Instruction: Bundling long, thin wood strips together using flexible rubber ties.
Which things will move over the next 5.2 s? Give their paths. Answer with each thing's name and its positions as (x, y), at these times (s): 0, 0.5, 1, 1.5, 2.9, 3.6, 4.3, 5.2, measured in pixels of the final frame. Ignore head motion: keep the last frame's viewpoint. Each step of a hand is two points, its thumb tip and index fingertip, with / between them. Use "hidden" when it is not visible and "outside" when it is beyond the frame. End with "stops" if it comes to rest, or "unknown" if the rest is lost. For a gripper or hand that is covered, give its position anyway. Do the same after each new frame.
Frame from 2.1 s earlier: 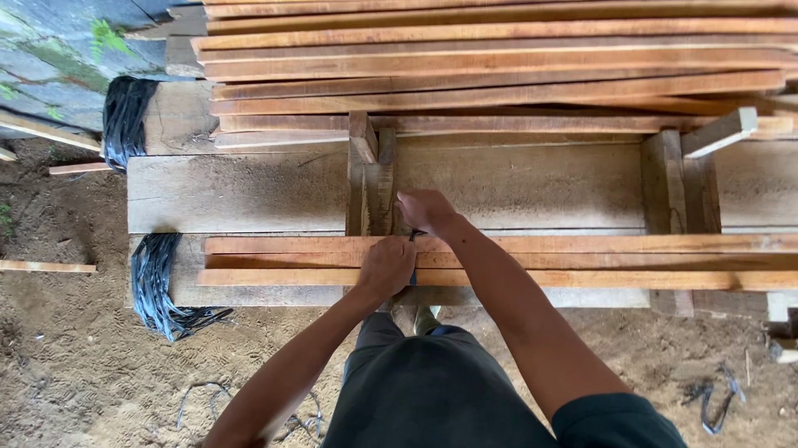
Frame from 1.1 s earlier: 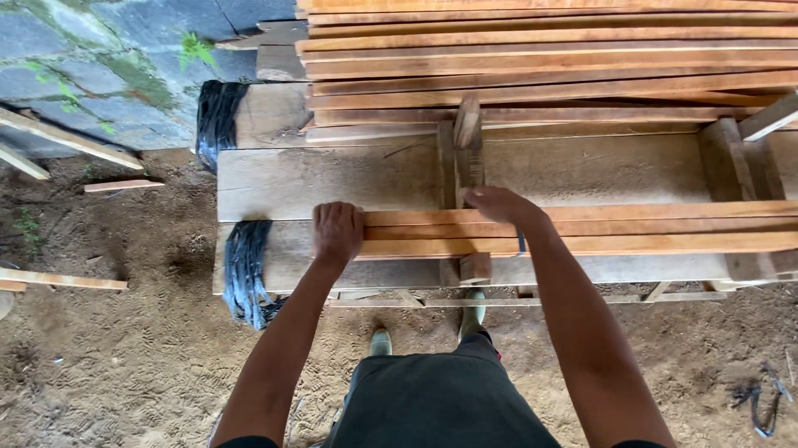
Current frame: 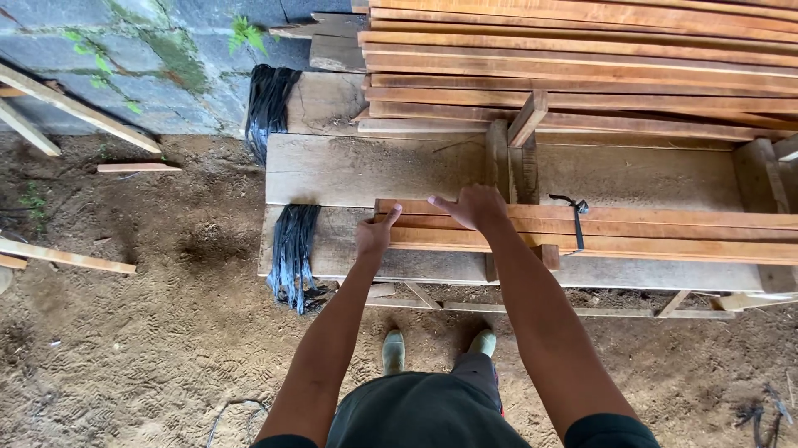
bundle of long wood strips: (611, 231) (614, 230) (605, 225) (600, 224) (597, 226) (645, 236) stops
black rubber tie: hidden hidden hidden hidden (324, 171) (505, 209) (657, 236) (661, 196)
left hand: (406, 211)/(383, 224) (411, 206)/(371, 192) (400, 213)/(387, 188) (361, 228)/(362, 224) (316, 184)/(318, 185) (485, 185)/(471, 164) (661, 232)/(671, 232) (655, 191)/(653, 215)
right hand: (430, 206)/(468, 216) (438, 219)/(459, 197) (444, 211)/(456, 197) (443, 211)/(454, 195) (441, 214)/(454, 198) (502, 231)/(498, 238) (667, 249)/(672, 264) (663, 203)/(669, 216)

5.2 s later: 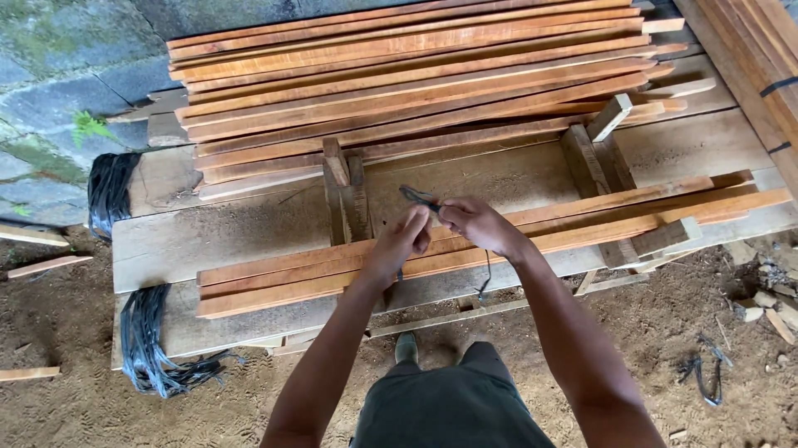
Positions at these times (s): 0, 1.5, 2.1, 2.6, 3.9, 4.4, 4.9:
bundle of long wood strips: (486, 241) (486, 241) (486, 241) (486, 241) (482, 223) (499, 222) (499, 222)
black rubber tie: (436, 209) (513, 158) (564, 154) (637, 98) (554, 169) (550, 175) (556, 179)
left hand: (424, 208)/(433, 229) (472, 144)/(486, 154) (518, 139)/(532, 148) (547, 185)/(547, 179) (573, 233)/(552, 186) (566, 234)/(580, 200) (562, 237)/(553, 240)
right hand: (446, 213)/(448, 226) (638, 156)/(629, 140) (605, 161)/(605, 159) (644, 112)/(649, 105) (556, 169)/(556, 171) (557, 172)/(558, 175) (563, 176)/(563, 180)

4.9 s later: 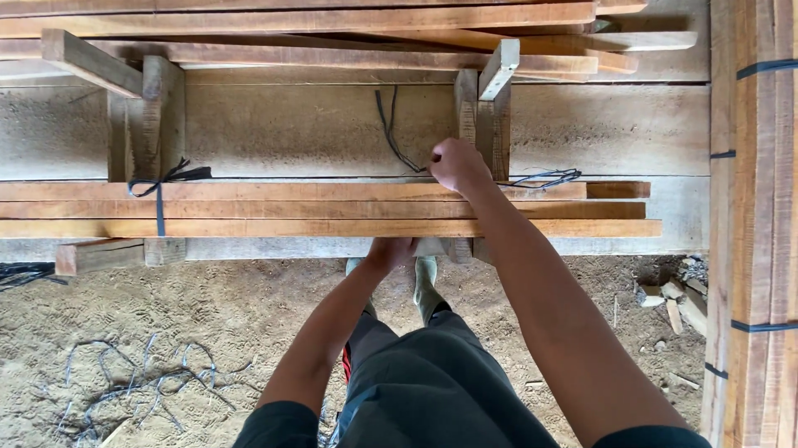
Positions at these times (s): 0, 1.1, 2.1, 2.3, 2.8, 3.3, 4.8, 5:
black rubber tie: (426, 169) (407, 253) (443, 279) (445, 268) (433, 211) (438, 199) stops
left hand: (426, 233)/(417, 234) (406, 279)/(426, 269) (424, 301)/(435, 294) (425, 284)/(441, 274) (440, 234)/(443, 234) (438, 175)/(440, 178) (454, 169)/(451, 163) (449, 171)/(436, 168)
right hand: (433, 167)/(436, 172) (437, 176)/(446, 181) (460, 256)/(449, 253) (465, 229)/(454, 228) (464, 163)/(457, 152) (456, 155)/(457, 147) (451, 161)/(452, 168) (449, 171)/(450, 161)

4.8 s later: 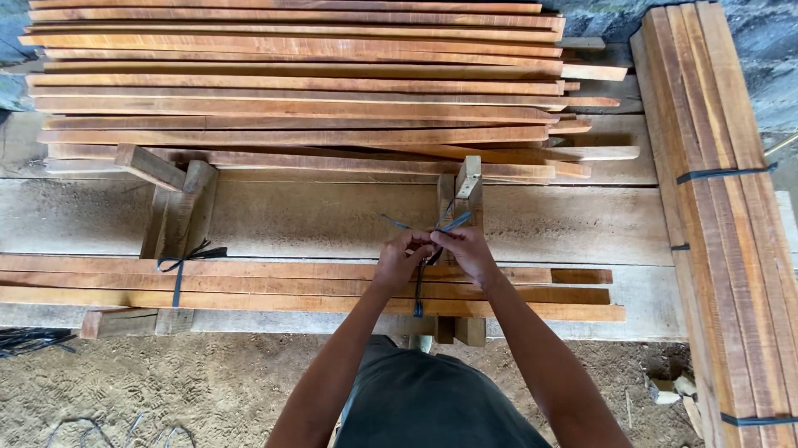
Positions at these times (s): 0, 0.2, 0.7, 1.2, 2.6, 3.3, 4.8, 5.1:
left hand: (433, 243)/(431, 238) (430, 244)/(419, 242) (437, 251)/(420, 253) (429, 247)/(430, 256) (419, 229)/(425, 232) (424, 232)/(428, 237) (401, 268)/(411, 271) (412, 270)/(419, 263)
right hand: (430, 237)/(431, 242) (428, 245)/(430, 236) (438, 228)/(436, 226) (445, 255)/(437, 244) (441, 228)/(446, 229) (438, 209)/(447, 228) (416, 216)/(416, 228) (428, 227)/(434, 235)

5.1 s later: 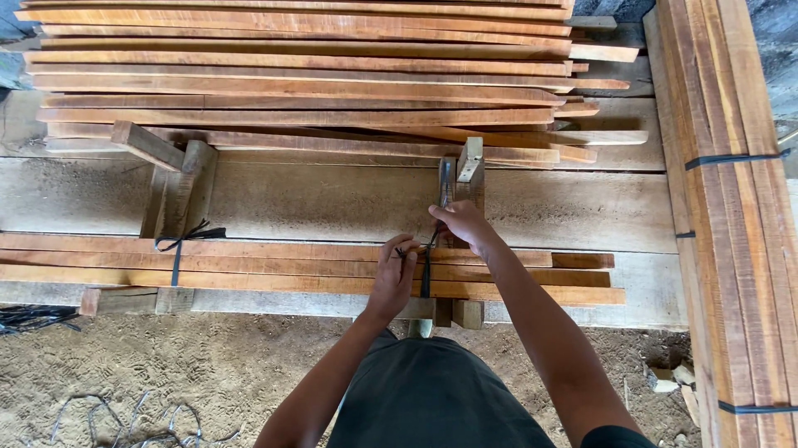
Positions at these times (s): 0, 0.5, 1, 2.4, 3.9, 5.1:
black rubber tie: (428, 259) (426, 256) (425, 243) (410, 253) (419, 258) (402, 261)
left hand: (412, 252)/(419, 246) (415, 230)/(387, 218) (443, 255)/(416, 255) (402, 212)/(400, 222) (415, 229)/(420, 235) (379, 212)/(391, 209)
right hand: (429, 210)/(435, 219) (441, 247)/(428, 247) (431, 237)/(421, 236) (436, 209)/(437, 200) (439, 236)/(437, 230) (444, 204)/(448, 196)

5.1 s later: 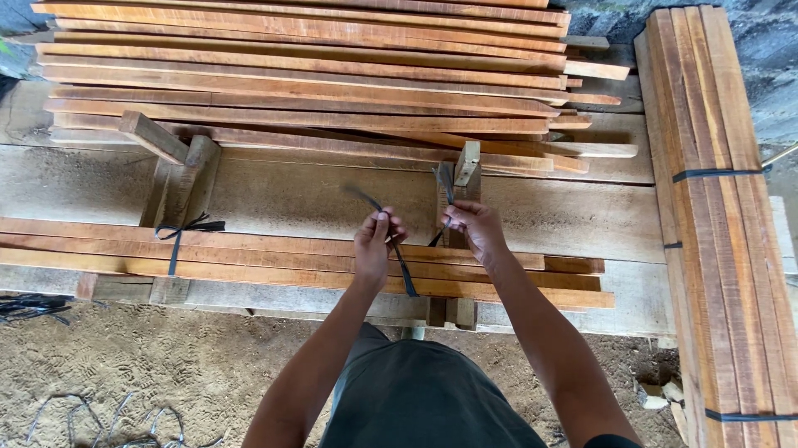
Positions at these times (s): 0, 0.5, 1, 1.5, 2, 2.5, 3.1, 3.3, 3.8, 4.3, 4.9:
black rubber tie: (404, 264) (422, 247) (424, 253) (422, 266) (423, 256) stops
left hand: (384, 214)/(395, 212) (431, 215)/(428, 214) (436, 224)/(435, 219) (428, 228)/(427, 236) (426, 219)/(436, 228) (420, 217)/(432, 222) (419, 220)/(429, 227) (423, 224)/(426, 235) (417, 236)/(416, 252) (417, 250)/(420, 275) (418, 255)/(424, 277)
right hand: (447, 210)/(451, 202) (437, 213)/(440, 209) (441, 206)/(442, 210) (447, 240)/(450, 236) (435, 233)/(431, 221) (439, 226)/(441, 224) (436, 216)/(435, 215) (437, 214)/(441, 220) (442, 196)/(442, 204) (438, 198)/(438, 209) (397, 216)/(402, 227)

